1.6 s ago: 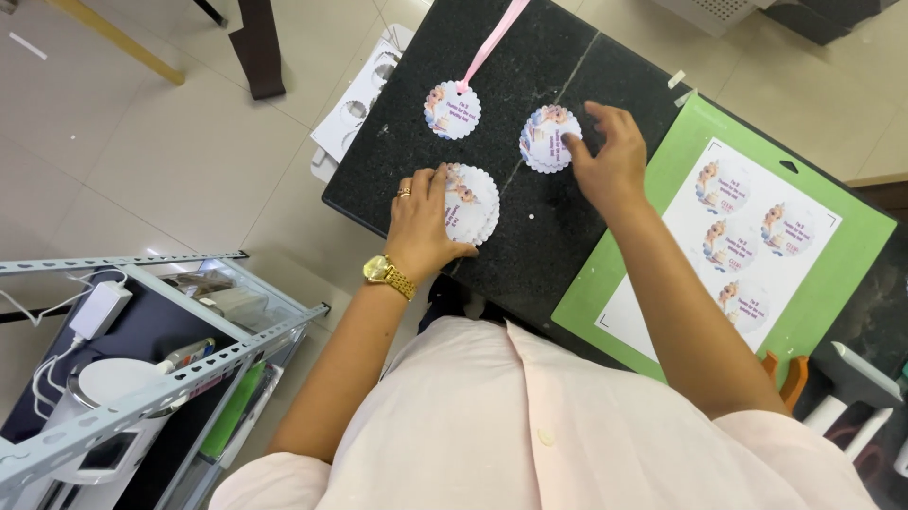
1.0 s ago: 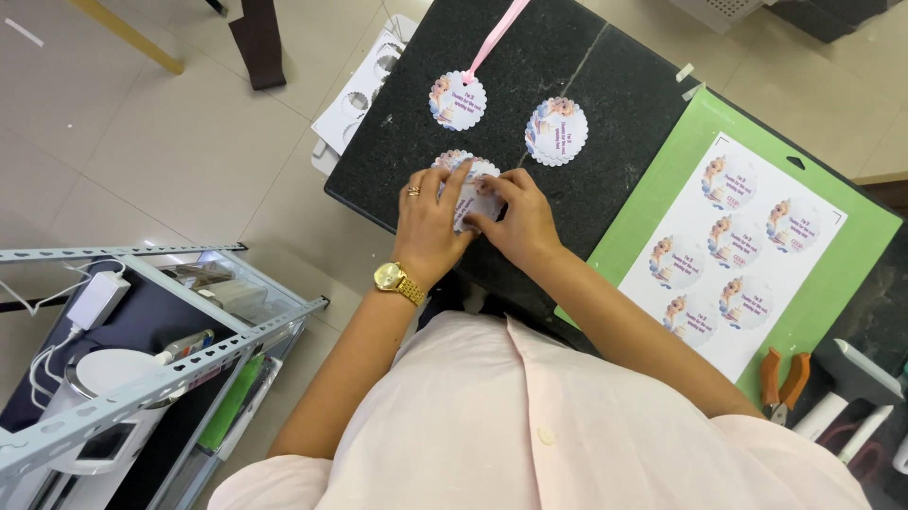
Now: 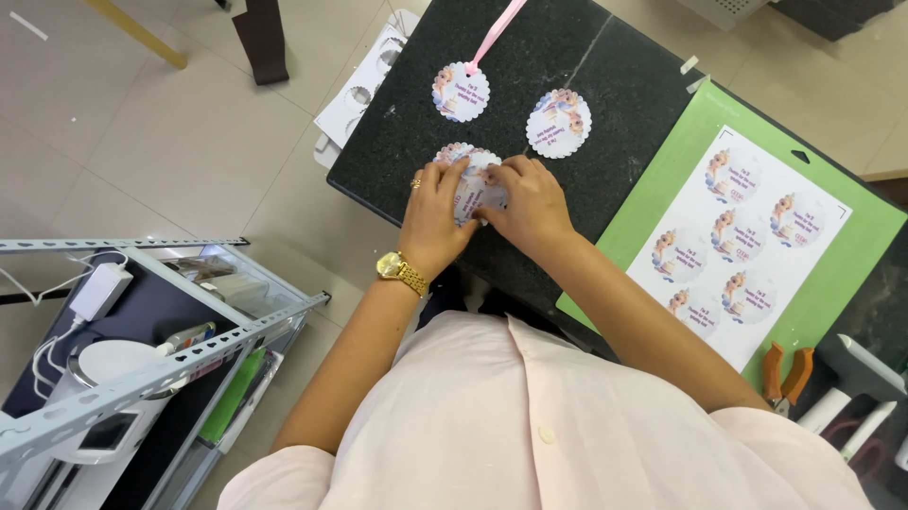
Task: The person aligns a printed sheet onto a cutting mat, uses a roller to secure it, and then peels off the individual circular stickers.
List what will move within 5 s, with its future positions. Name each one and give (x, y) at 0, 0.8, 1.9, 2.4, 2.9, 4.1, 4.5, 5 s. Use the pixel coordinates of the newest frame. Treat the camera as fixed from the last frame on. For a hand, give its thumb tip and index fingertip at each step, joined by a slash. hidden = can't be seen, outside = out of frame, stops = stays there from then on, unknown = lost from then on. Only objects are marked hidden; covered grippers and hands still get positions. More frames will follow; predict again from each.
stack of scalloped round tags: (559, 123) (559, 123) (559, 123) (559, 123) (559, 123) (553, 49) (564, 50) (564, 50)
stack of scalloped round tags: hidden hidden hidden hidden hidden hidden (540, 152) (567, 147)
left hand: (474, 224)/(465, 161) (475, 210)/(463, 166) (480, 226)/(445, 162) (476, 228)/(456, 167) (477, 229)/(461, 166) (479, 226)/(457, 169) (473, 228)/(451, 186) (477, 226)/(457, 169)
right hand: (483, 209)/(492, 175) (498, 187)/(508, 171) (561, 131)/(579, 102) (485, 205)/(499, 173) (502, 189)/(515, 156) (522, 79)/(531, 33) (548, 166)/(553, 149) (524, 174)/(526, 166)

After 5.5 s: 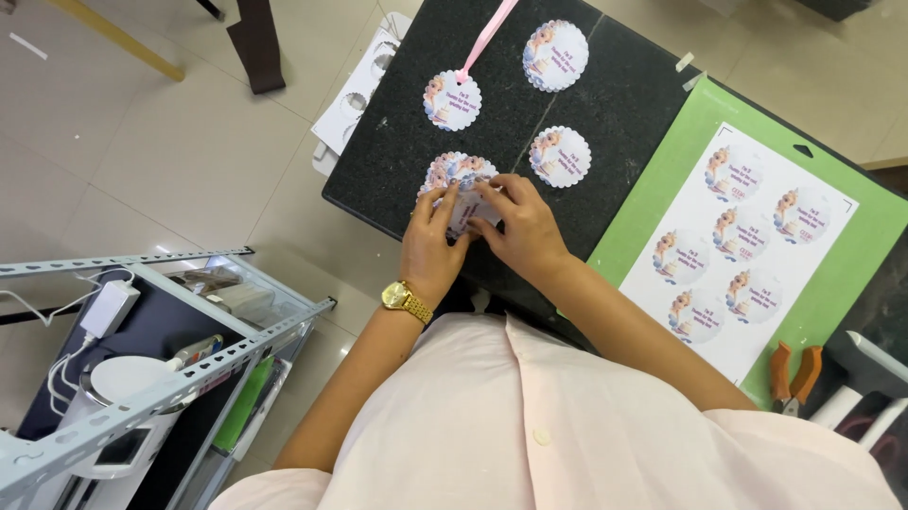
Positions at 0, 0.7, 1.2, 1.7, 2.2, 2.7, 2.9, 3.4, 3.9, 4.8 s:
left hand: (474, 232)/(459, 183) (473, 234)/(460, 181) (475, 231)/(465, 186) (475, 231)/(460, 189) (474, 235)/(464, 194) (479, 239)/(466, 207) (472, 229)/(467, 208) (493, 221)/(480, 196) (490, 237)/(466, 180) (486, 240)/(475, 187)
right hand: (475, 217)/(478, 188) (566, 159)/(578, 127) (485, 211)/(491, 184) (489, 214)/(489, 194) (556, 166)/(570, 142) (511, 194)/(512, 196) (547, 173)/(546, 163) (528, 205)/(528, 177) (492, 217)/(497, 183) (507, 200)/(512, 174)

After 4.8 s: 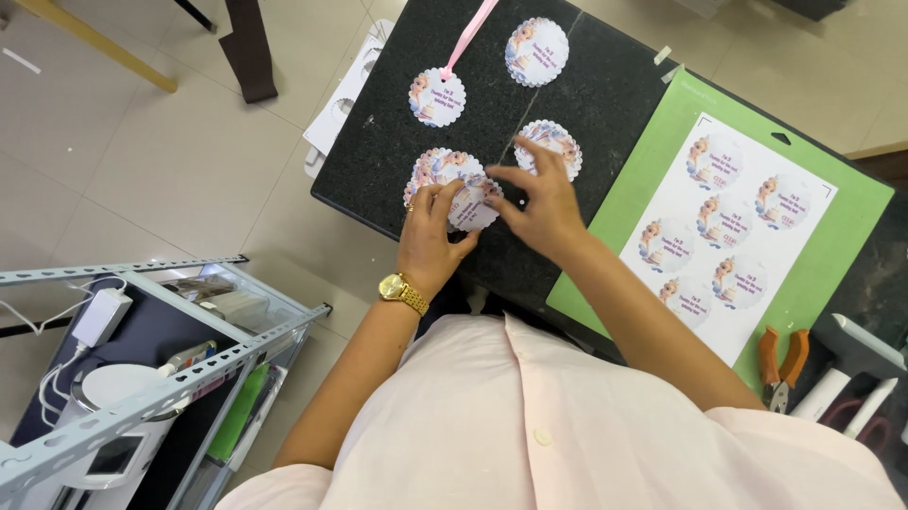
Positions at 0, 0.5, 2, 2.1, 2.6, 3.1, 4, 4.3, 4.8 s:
stack of scalloped round tags: (549, 149) (549, 149) (584, 109) (601, 93) (610, 91) stops
left hand: (474, 234)/(461, 181) (480, 229)/(459, 181) (475, 221)/(430, 157) (476, 219)/(436, 158) (461, 217)/(441, 161) (450, 222)/(439, 168) (460, 233)/(451, 181) (468, 239)/(457, 183) (459, 235)/(448, 184)
right hand: (492, 193)/(496, 167) (547, 156)/(562, 131) (565, 133)/(568, 98) (578, 111)/(588, 73) (477, 176)/(478, 165) (504, 187)/(521, 154) (485, 219)/(483, 168) (482, 226)/(478, 175) (517, 194)/(522, 174)

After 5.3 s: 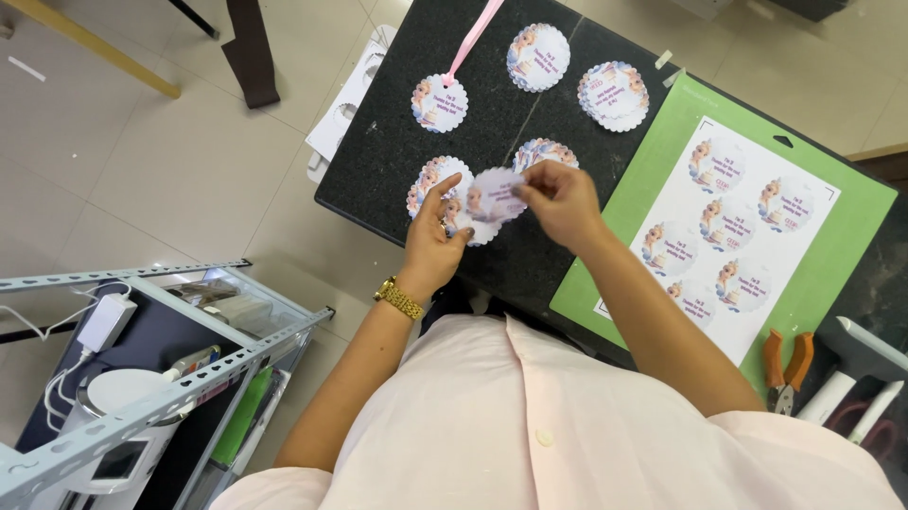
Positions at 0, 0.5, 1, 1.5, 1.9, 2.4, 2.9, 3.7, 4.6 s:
large pile of scalloped round tags: (444, 193) (439, 189) (448, 192) (446, 199) (448, 198) (452, 201) (454, 201) (457, 204) (445, 212)
left hand: (467, 235)/(456, 178) (485, 223)/(461, 188) (459, 229)/(424, 178) (454, 225)/(427, 188) (457, 227)/(427, 170) (458, 224)/(441, 176) (458, 227)/(435, 177) (457, 230)/(435, 174) (455, 236)/(418, 182)
right hand: (518, 194)/(518, 183) (515, 198)/(507, 176) (487, 193)/(486, 164) (465, 195)/(467, 175) (556, 156)/(554, 133) (468, 202)/(463, 173) (532, 164)/(533, 144) (546, 165)/(551, 135) (562, 161)/(573, 133)

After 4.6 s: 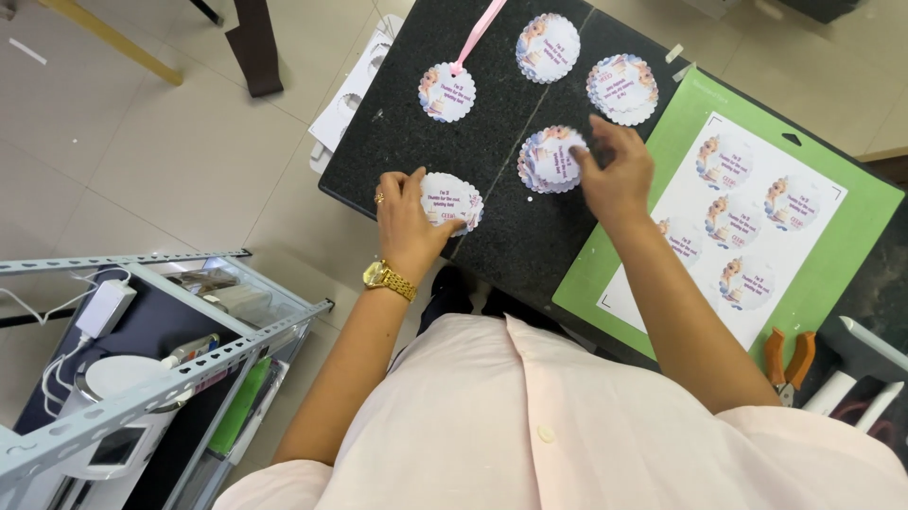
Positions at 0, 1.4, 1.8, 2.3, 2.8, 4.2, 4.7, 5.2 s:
stack of scalloped round tags: (553, 159) (553, 159) (527, 133) (515, 120) stops
left hand: (460, 227)/(423, 171) (463, 228)/(438, 171) (458, 238)/(435, 176) (457, 233)/(440, 178) (458, 235)/(440, 179) (458, 236)/(450, 187) stops
right hand: (569, 153)/(582, 125) (484, 237)/(478, 177) (526, 163)/(504, 129) (461, 215)/(462, 179) (465, 209)/(463, 189) (467, 208)/(464, 189) (463, 211)/(456, 190) (465, 208)/(461, 197)

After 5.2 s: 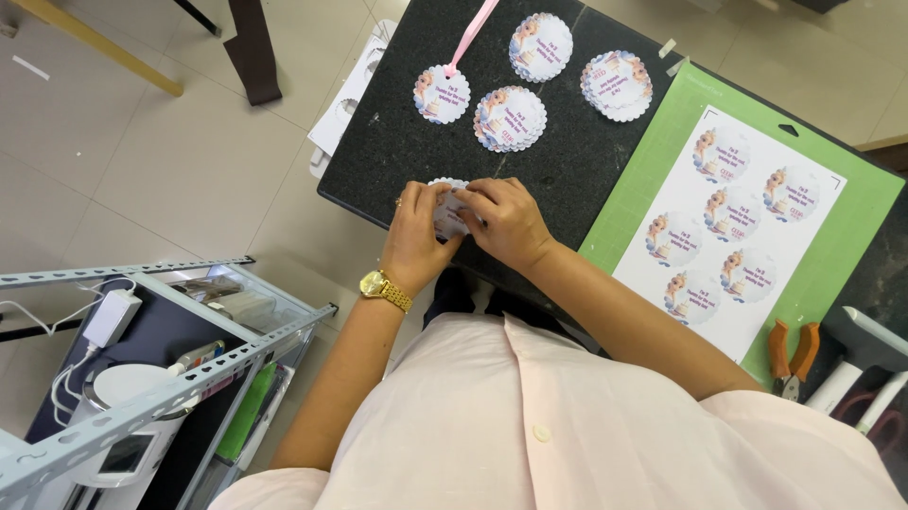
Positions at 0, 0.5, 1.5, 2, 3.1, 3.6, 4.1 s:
scalloped round printed tag: (451, 208) (518, 186) (566, 173) hidden hidden hidden hidden
left hand: (458, 236)/(449, 191) (454, 238)/(440, 182) (447, 225)/(442, 186) (453, 227)/(442, 206) (459, 236)/(435, 190) (430, 226)/(427, 188) (456, 219)/(436, 186)
right hand: (463, 207)/(459, 196) (528, 182)/(526, 158) (496, 196)/(491, 176) (469, 212)/(464, 204) (490, 219)/(491, 177) (521, 191)/(520, 176) (524, 194)/(517, 161)

